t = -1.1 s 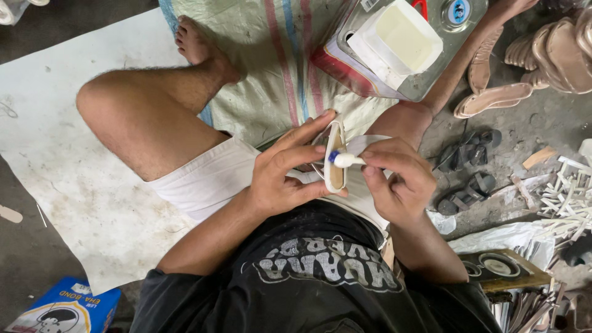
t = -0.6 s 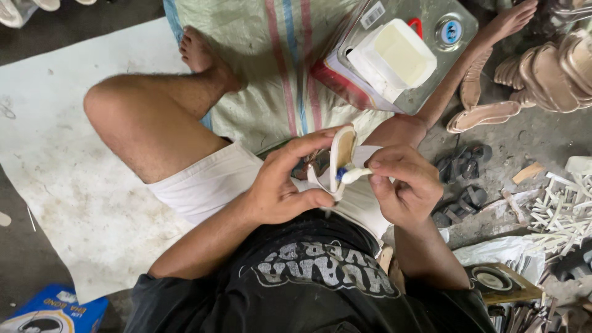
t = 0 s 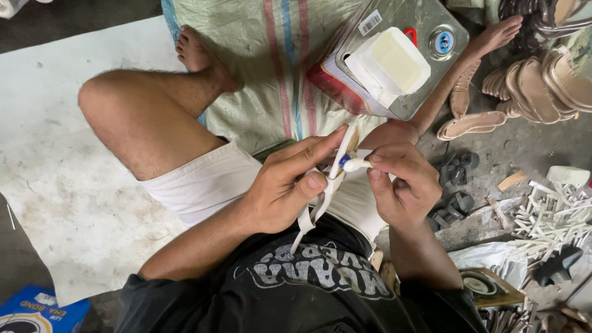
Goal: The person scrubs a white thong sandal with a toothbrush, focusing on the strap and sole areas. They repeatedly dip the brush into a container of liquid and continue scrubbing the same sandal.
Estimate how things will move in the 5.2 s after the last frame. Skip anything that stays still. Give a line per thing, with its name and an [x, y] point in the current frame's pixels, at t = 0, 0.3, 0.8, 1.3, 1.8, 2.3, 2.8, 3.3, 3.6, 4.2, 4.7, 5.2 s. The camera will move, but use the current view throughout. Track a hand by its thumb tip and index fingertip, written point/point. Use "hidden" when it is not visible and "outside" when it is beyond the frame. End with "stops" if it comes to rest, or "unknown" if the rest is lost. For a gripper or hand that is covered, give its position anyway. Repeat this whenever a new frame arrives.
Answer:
white thong sandal: [333, 176] [330, 179] [331, 179] [326, 171] [326, 169] [320, 161] [297, 118] [293, 109] [297, 114] [329, 131] [333, 134] [325, 122]
blue and white toothbrush: [370, 164] [367, 168] [365, 169] [365, 169] [361, 174] [353, 152] [387, 164] [408, 99] [420, 82] [369, 144] [364, 148] [361, 168]
left hand: [323, 181]/[340, 131] [320, 175]/[338, 129] [312, 163]/[327, 119] [310, 160]/[310, 107] [299, 152]/[311, 105] [288, 169]/[292, 112] [246, 109]/[298, 85] [295, 137]/[303, 123] [292, 135]/[302, 129] [312, 162]/[329, 154] [318, 170]/[334, 163] [312, 164]/[323, 154]
right hand: [371, 165]/[378, 160] [370, 168]/[376, 161] [367, 167]/[374, 162] [372, 167]/[377, 161] [366, 171]/[370, 165] [363, 158]/[366, 151] [341, 187]/[340, 169] [411, 115]/[414, 105] [421, 89]/[420, 81] [370, 149]/[370, 139] [370, 147]/[371, 142] [364, 168]/[366, 162]

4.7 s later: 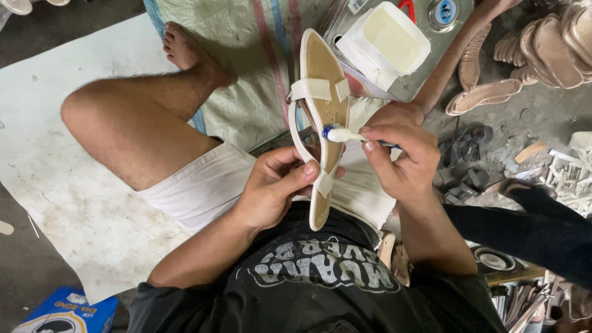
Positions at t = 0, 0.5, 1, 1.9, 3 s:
white thong sandal: [326, 126] [316, 113] [302, 103] [280, 104] [297, 102]
blue and white toothbrush: [361, 138] [359, 159] [356, 162] [359, 172] [359, 169]
left hand: [312, 166]/[329, 156] [305, 161]/[317, 148] [300, 158]/[315, 141] [304, 158]/[311, 150] [298, 144]/[312, 129]
right hand: [367, 136]/[368, 131] [362, 160]/[364, 153] [359, 161]/[362, 156] [370, 173]/[369, 165] [363, 172]/[365, 163]

